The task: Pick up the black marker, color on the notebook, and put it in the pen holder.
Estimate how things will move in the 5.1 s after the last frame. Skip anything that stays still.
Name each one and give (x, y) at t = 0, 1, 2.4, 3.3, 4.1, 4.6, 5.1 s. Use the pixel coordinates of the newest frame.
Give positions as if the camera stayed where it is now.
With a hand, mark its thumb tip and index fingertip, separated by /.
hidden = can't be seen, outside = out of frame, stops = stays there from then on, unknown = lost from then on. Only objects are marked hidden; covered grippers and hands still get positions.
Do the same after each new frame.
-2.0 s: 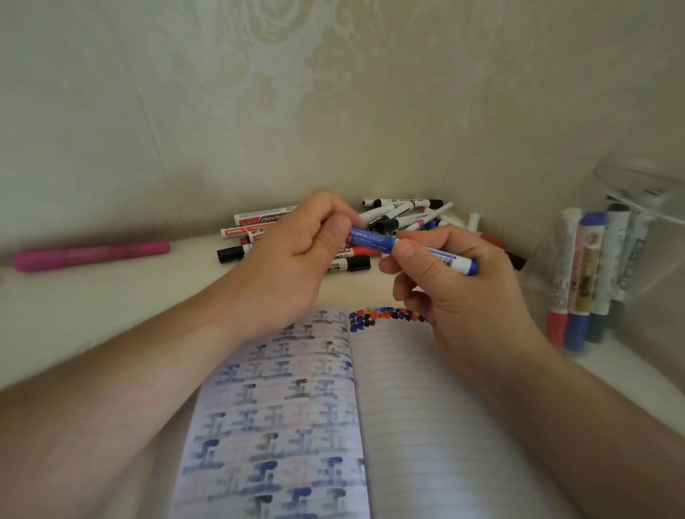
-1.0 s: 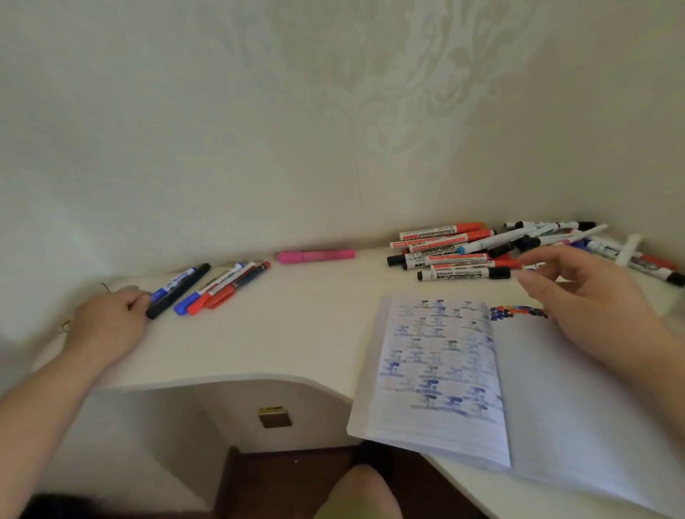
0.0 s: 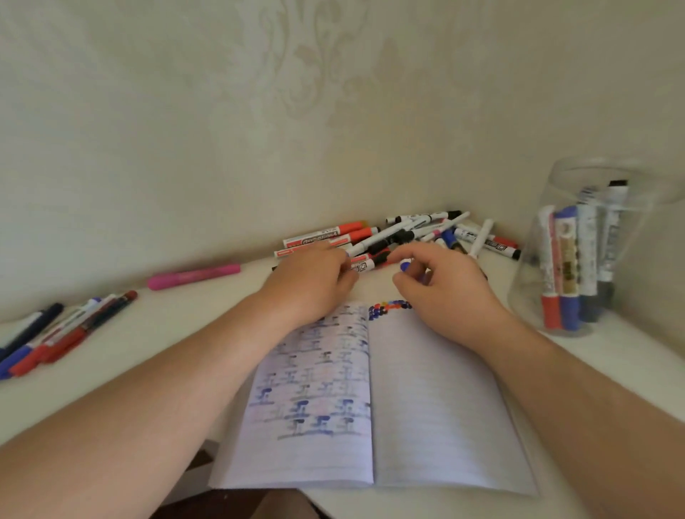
black-capped whiteboard marker: (356, 263) (417, 268) (442, 279) (445, 278) (442, 253) (401, 263) (382, 265)
left hand: (357, 270)/(347, 275) (392, 272)/(406, 271) (391, 327)/(389, 306) (393, 328)/(389, 307) (377, 292)/(376, 240) (358, 233)/(371, 240) (337, 215)/(351, 247)
right hand: (397, 275)/(387, 262) (395, 242)/(375, 237) (402, 297)/(418, 301) (405, 294)/(421, 299) (437, 246)/(413, 252) (393, 263)/(393, 256) (376, 263)/(381, 268)

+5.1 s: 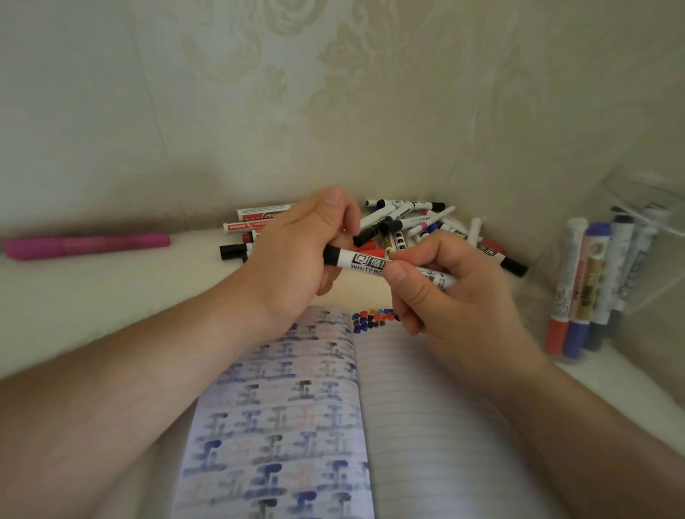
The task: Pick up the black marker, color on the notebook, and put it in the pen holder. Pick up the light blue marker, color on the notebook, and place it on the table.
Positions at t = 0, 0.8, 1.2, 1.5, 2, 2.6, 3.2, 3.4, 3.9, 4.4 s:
black-capped whiteboard marker: (387, 268) outside (635, 282) stops
white marker with light blue end: (374, 217) (374, 217) (377, 225) (407, 192) (448, 255) (573, 207) (472, 291) stops
left hand: (333, 190)/(350, 238) (355, 258)/(360, 249) (338, 236)/(336, 237) (336, 203)/(328, 196) (395, 265)/(392, 273) (397, 342)/(387, 315) (398, 352)/(386, 314) stops
right hand: (392, 268)/(400, 276) outside outside (408, 253)/(416, 251) (389, 241)/(418, 263) (490, 206)/(494, 210) (407, 306)/(429, 312) stops

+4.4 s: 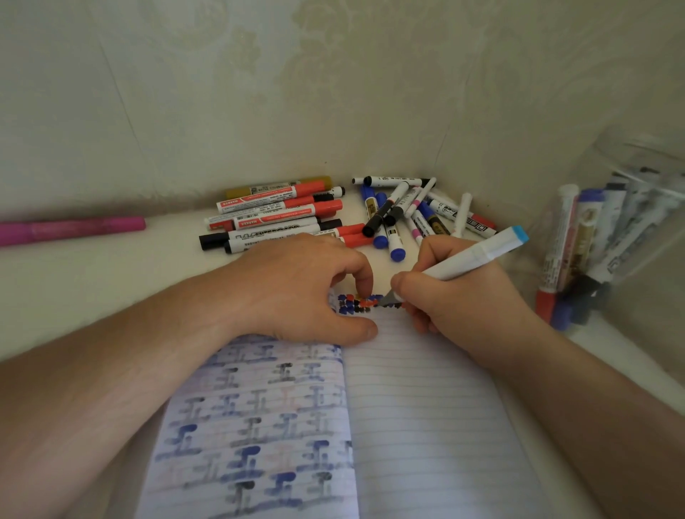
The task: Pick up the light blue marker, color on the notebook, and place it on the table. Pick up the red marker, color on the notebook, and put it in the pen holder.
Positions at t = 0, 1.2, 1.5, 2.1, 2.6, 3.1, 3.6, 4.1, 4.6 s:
white marker with light blue end: (456, 265) (430, 250) (438, 246) (231, 263) outside outside hidden hidden hidden
red-capped whiteboard marker: (287, 215) (287, 215) (287, 215) (287, 215) (287, 215) (287, 215) (310, 212) (371, 235) (445, 246)
left hand: (382, 329)/(370, 292) (372, 274)/(379, 222) (361, 270)/(374, 208) (247, 244)/(254, 212) outside outside (327, 252)/(321, 242) (377, 242)/(346, 248) (422, 253)/(399, 252)
right hand: (393, 281)/(415, 287) (405, 247)/(418, 247) (415, 239)/(418, 242) (378, 292)/(377, 243) (380, 280)/(376, 275) (369, 303)/(355, 278) (374, 286)/(360, 263) (372, 276)/(361, 220) (422, 202)/(415, 237)

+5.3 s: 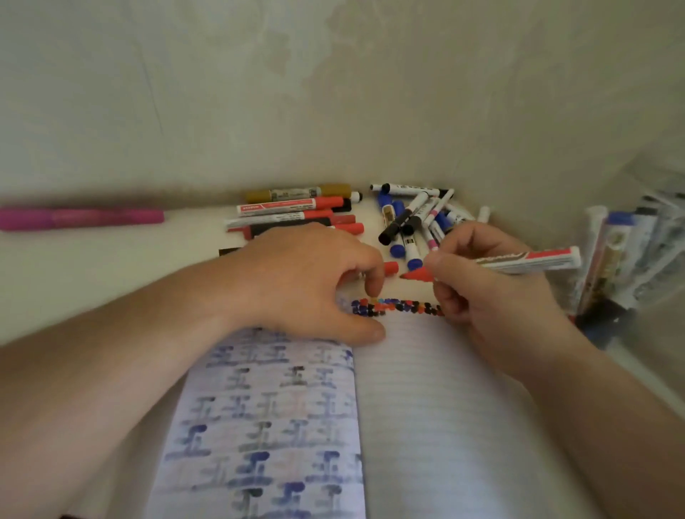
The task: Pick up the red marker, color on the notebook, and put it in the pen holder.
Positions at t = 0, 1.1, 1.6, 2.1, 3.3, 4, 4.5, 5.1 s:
red-capped whiteboard marker: (492, 264) (459, 284) (458, 284) (458, 282) (427, 249) (530, 220) outside outside
red-capped whiteboard marker: (383, 269) (383, 269) (383, 269) (383, 269) (383, 269) (383, 269) (388, 290) (406, 285)
left hand: (392, 331)/(378, 292) (394, 341)/(379, 302) (394, 341)/(379, 302) (394, 341)/(384, 299) (373, 203)/(382, 235) (407, 244)/(407, 228) (396, 285)/(398, 272) (411, 278)/(415, 255)
right hand: (424, 260)/(445, 270) (405, 295)/(423, 304) (404, 296)/(424, 305) (407, 292)/(426, 302) (441, 250)/(434, 244) (546, 189)/(604, 196) outside outside

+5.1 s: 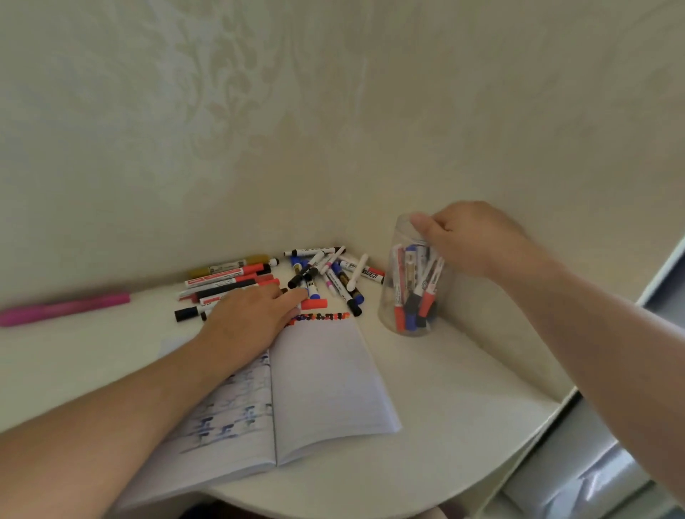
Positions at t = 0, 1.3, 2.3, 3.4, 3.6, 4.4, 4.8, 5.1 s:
red-capped whiteboard marker: (296, 306) (309, 285) (324, 284) (345, 301) (343, 303) (345, 303) (344, 304) (353, 286)
left hand: (300, 302)/(305, 289) (294, 294)/(297, 296) (308, 319)/(298, 290) (294, 339)/(292, 325) (294, 339)/(293, 325) (294, 339)/(293, 325) (296, 339)/(294, 324) (271, 305)/(289, 279)
right hand: (416, 211)/(439, 248) (284, 278)/(303, 288) (303, 270)/(321, 282) (314, 310)/(323, 314) (312, 312)/(322, 315) (313, 310)/(323, 315) (313, 313)/(323, 315) (312, 291)/(331, 290)

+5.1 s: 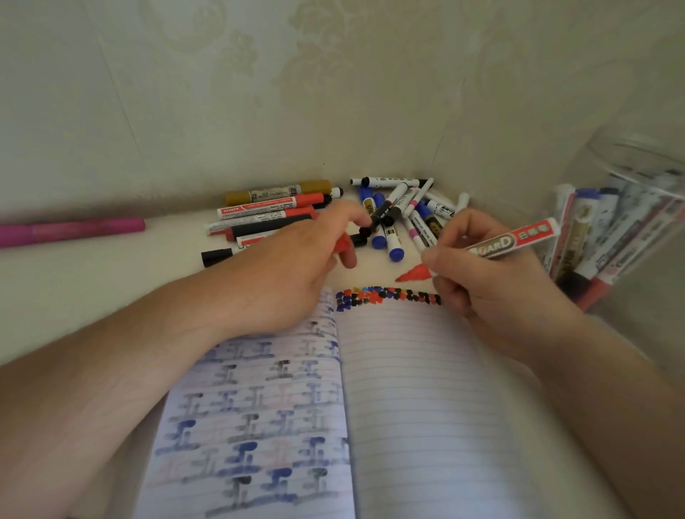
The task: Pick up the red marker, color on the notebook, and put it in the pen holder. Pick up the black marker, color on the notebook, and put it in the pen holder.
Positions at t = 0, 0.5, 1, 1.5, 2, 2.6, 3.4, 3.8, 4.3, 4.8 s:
red-capped whiteboard marker: (479, 250) (456, 241) (413, 243) (414, 215) outside (670, 190) (615, 265) stops
black-capped whiteboard marker: hidden hidden hidden hidden (331, 251) (343, 249) (359, 237) (410, 216) (393, 262) (427, 232)
left hand: (338, 262)/(371, 227) (357, 257)/(375, 234) (344, 217)/(356, 238) (357, 220)/(367, 205) (347, 255)/(345, 229) (335, 255)/(347, 233) (356, 249)/(377, 244) (366, 238)/(366, 230) (362, 264)/(378, 256) (362, 240)/(365, 237)
right hand: (410, 252)/(447, 256) (466, 241)/(427, 237) (417, 249)/(414, 232) (451, 213)/(464, 216) outside outside (377, 211)/(375, 277) (388, 239)/(388, 231) (339, 260)/(349, 203) (402, 204)/(401, 231)

